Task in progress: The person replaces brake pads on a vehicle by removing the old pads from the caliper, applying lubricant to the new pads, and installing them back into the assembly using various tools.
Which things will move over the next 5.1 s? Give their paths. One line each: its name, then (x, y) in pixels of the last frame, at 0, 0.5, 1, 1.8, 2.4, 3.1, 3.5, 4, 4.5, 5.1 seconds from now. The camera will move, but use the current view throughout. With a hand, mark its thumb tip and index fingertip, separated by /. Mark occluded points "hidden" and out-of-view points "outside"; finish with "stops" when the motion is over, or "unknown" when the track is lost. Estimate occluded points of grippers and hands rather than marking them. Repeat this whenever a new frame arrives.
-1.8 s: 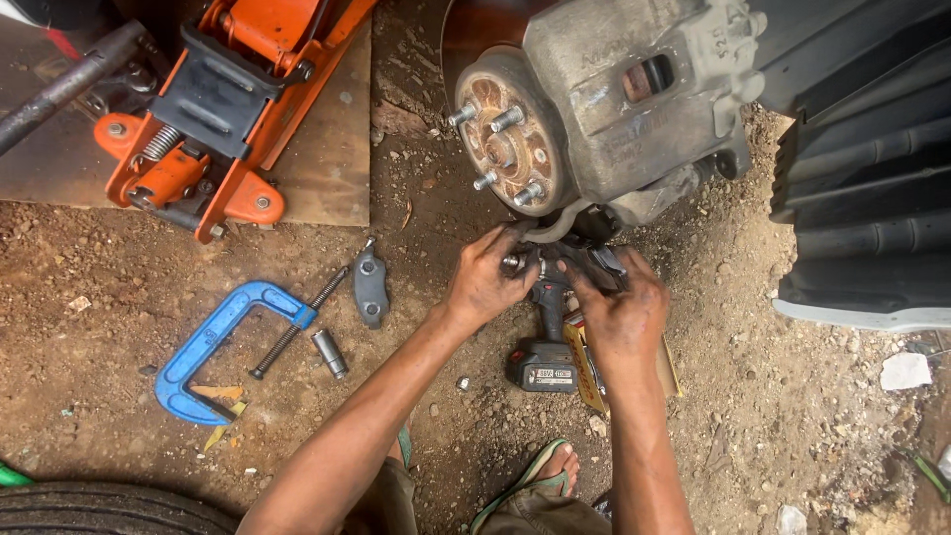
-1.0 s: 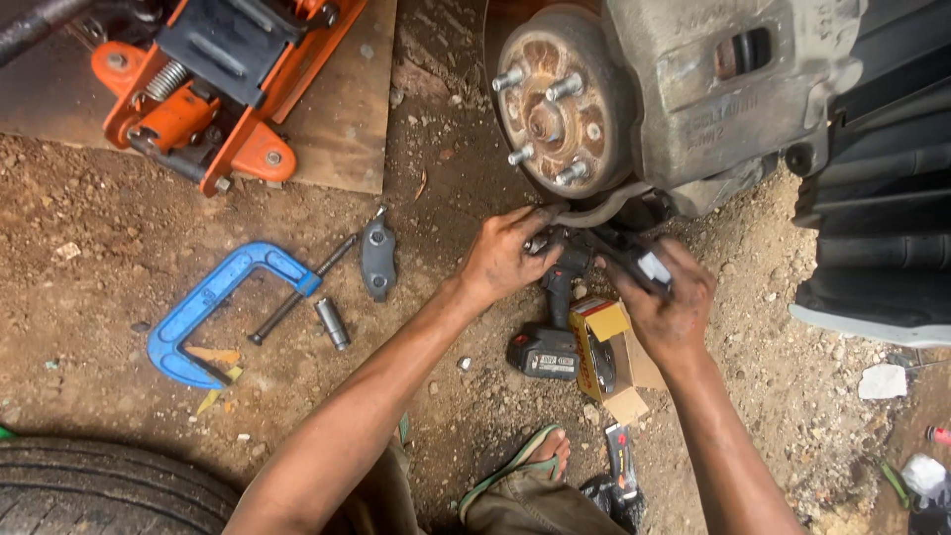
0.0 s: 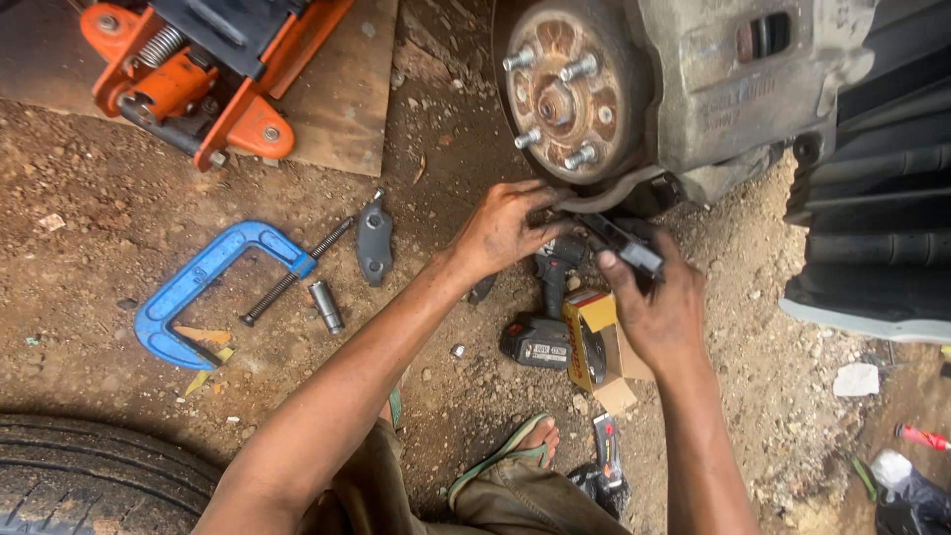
black new brake pad: (618, 242) (637, 242) (644, 241) (646, 232) (644, 240) (621, 225) (626, 226) stops
left hand: (573, 229)/(576, 205) (568, 230)/(568, 211) (574, 233)/(574, 206) (571, 240)/(568, 212) (573, 243)/(575, 221) (563, 250)/(568, 203) (560, 235)/(560, 208) (553, 257)/(561, 207) (568, 253)/(570, 213) (570, 254)/(572, 208)
right hand: (610, 259)/(627, 246) (625, 256)/(648, 246) (633, 247)/(658, 246) (636, 245)/(654, 234) (630, 239)/(640, 238) (630, 222)/(636, 235) (608, 236)/(640, 238) (634, 233)/(639, 255) (631, 232)/(638, 246) (651, 238)/(683, 224)

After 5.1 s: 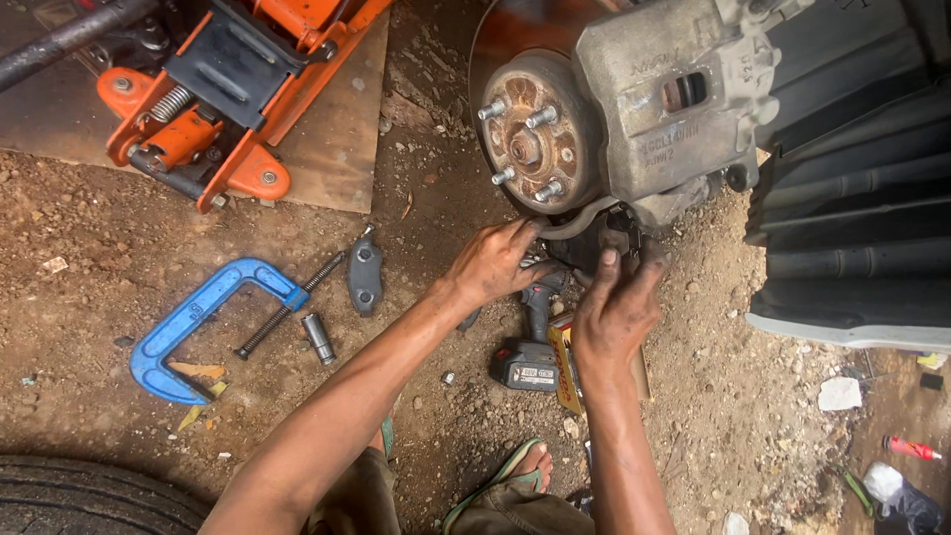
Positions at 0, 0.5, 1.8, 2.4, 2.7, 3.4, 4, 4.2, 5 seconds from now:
black new brake pad: (594, 247) (593, 243) (595, 234) (608, 231) (572, 230) (667, 244) hidden hidden hidden
grey metal brake caliper: (672, 101) (672, 101) (672, 101) (672, 101) (672, 101) (682, 100) (812, 257) (735, 272) (671, 254)
left hand: (547, 277)/(546, 235) (545, 277)/(547, 235) (557, 250)/(544, 228) (551, 243)/(537, 222) (525, 188)/(525, 182) (682, 99)/(622, 83) (887, 345)/(788, 262) (769, 338)/(732, 293) (682, 312)/(621, 255)
right hand: (614, 258)/(641, 245) (616, 250)/(640, 240) (603, 241)/(648, 232) (573, 259)/(616, 235) (551, 253)/(603, 215) outside/(823, 30) (901, 208)/(856, 175) (788, 241)/(773, 223) (745, 218)/(719, 182)

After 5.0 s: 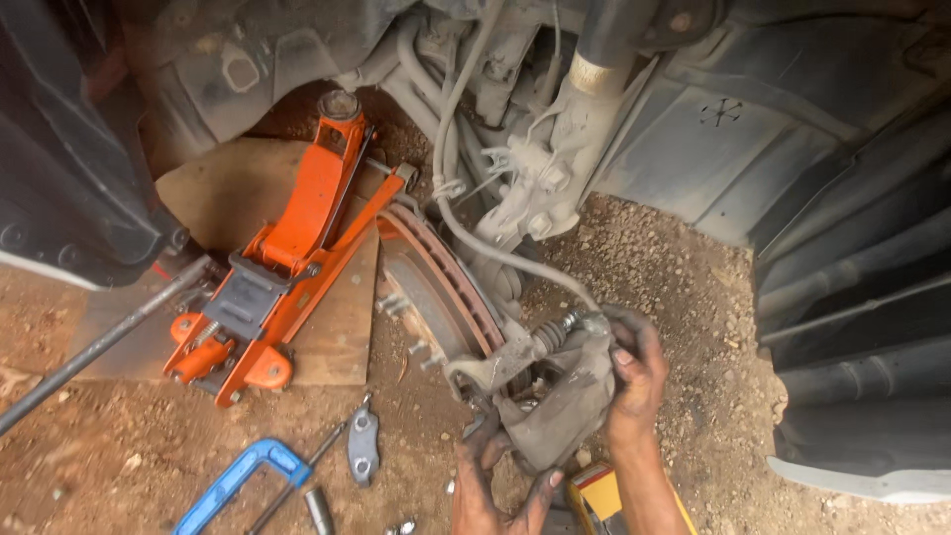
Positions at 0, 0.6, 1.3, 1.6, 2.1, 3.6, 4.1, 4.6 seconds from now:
grey metal brake caliper: (562, 404) (576, 406) (571, 415) (571, 415) (574, 419) (565, 436) (576, 443) (604, 431)
left hand: (557, 475)/(488, 416) (578, 484)/(511, 409) (584, 505)/(509, 417) (552, 480)/(509, 441) (544, 462)/(529, 424) (580, 473)/(568, 429) (589, 483)/(583, 432) (590, 484)/(591, 443)
right hand: (615, 358)/(609, 318) (628, 343)/(611, 322) (629, 352)/(600, 361) (628, 351)/(595, 349) (625, 349)/(600, 340) (614, 362)/(588, 378) (685, 382)/(664, 353) (445, 490)/(447, 485)

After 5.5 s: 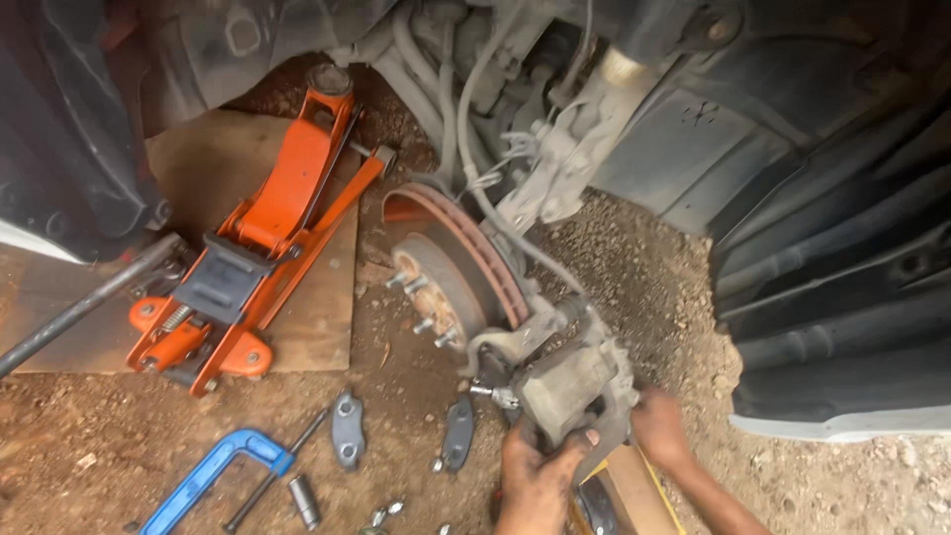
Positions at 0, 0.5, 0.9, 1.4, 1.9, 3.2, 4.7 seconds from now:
grey metal brake caliper: (576, 395) (598, 374) (582, 378) (578, 381) (570, 381) (574, 380) (585, 379)
small silver caliper bolt: hidden (619, 279) (605, 279) (597, 280) stops
left hand: (597, 434)/(585, 409) (617, 425)/(586, 389) (603, 421)/(572, 389) (597, 420)/(562, 375) (582, 423)/(547, 381) (586, 420)/(556, 383) (597, 420)/(566, 373)
right hand: (613, 402)/(611, 379) (638, 288)/(632, 276) (619, 284)/(607, 277) (613, 292)/(596, 288) (613, 278)/(614, 306) (617, 280)/(586, 291) (614, 287)/(573, 273)

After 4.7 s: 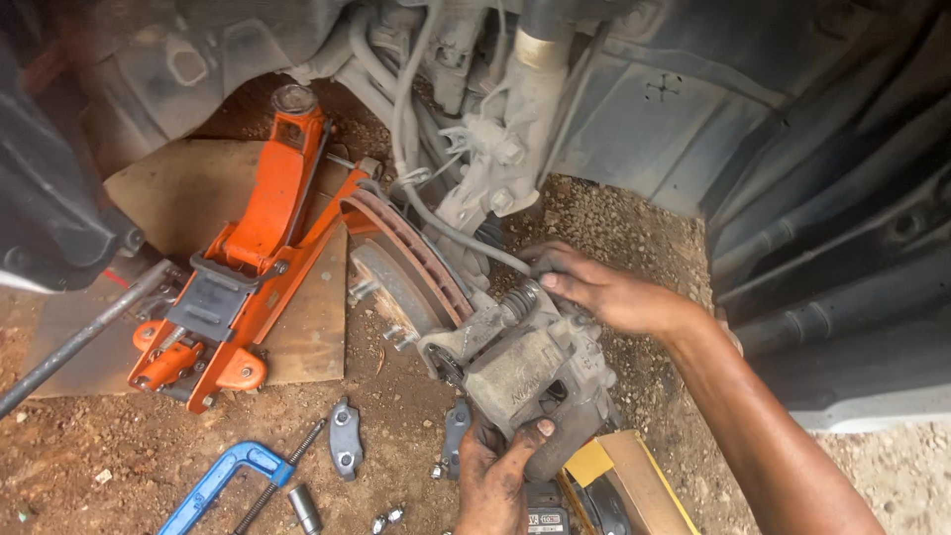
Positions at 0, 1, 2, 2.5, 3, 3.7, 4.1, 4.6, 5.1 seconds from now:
grey metal brake caliper: (538, 383) (534, 384) (537, 385) (535, 389) (535, 390) (535, 396) (544, 401) (552, 397) (552, 398)
left hand: (548, 426)/(522, 379) (545, 426)/(517, 378) (548, 430)/(518, 383) (545, 433)/(522, 392) (547, 435)/(524, 392) (510, 457)/(522, 408) (433, 387)/(395, 310) (446, 383)/(405, 332) (534, 460)/(465, 390)
right hand: (545, 285)/(517, 273) (538, 279)/(540, 291) (539, 278)/(532, 294) (540, 287)/(532, 306) (541, 287)/(531, 269) (566, 342)/(553, 315) (567, 338)/(552, 317) (569, 343)/(555, 321) (570, 342)/(561, 326)

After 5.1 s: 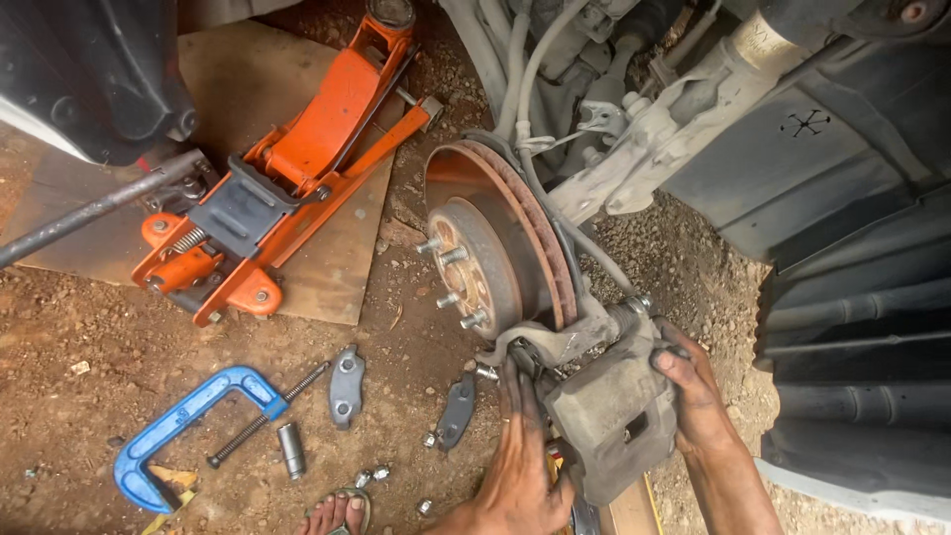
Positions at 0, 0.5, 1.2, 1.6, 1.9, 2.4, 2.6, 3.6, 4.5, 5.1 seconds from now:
grey metal brake caliper: (615, 416) (612, 418) (594, 397) (583, 390) (576, 383) (571, 362) (628, 363) (500, 317) (507, 345) (539, 359)
left hand: (579, 472)/(525, 384) (550, 485)/(537, 399) (579, 458)/(552, 424) (551, 458)/(522, 421) (541, 454)/(493, 400) (603, 445)/(605, 373) (638, 377)/(682, 313) (568, 355)/(563, 337) (591, 377)/(576, 355) (604, 387)/(602, 358)
right hand: (659, 368)/(636, 344) (658, 371)/(629, 339) (651, 372)/(630, 330) (643, 362)/(618, 337) (641, 357)/(617, 329) (687, 347)/(613, 287) (693, 324)/(644, 285) (562, 316)/(556, 301) (549, 369)/(547, 364) (554, 370)/(553, 355)

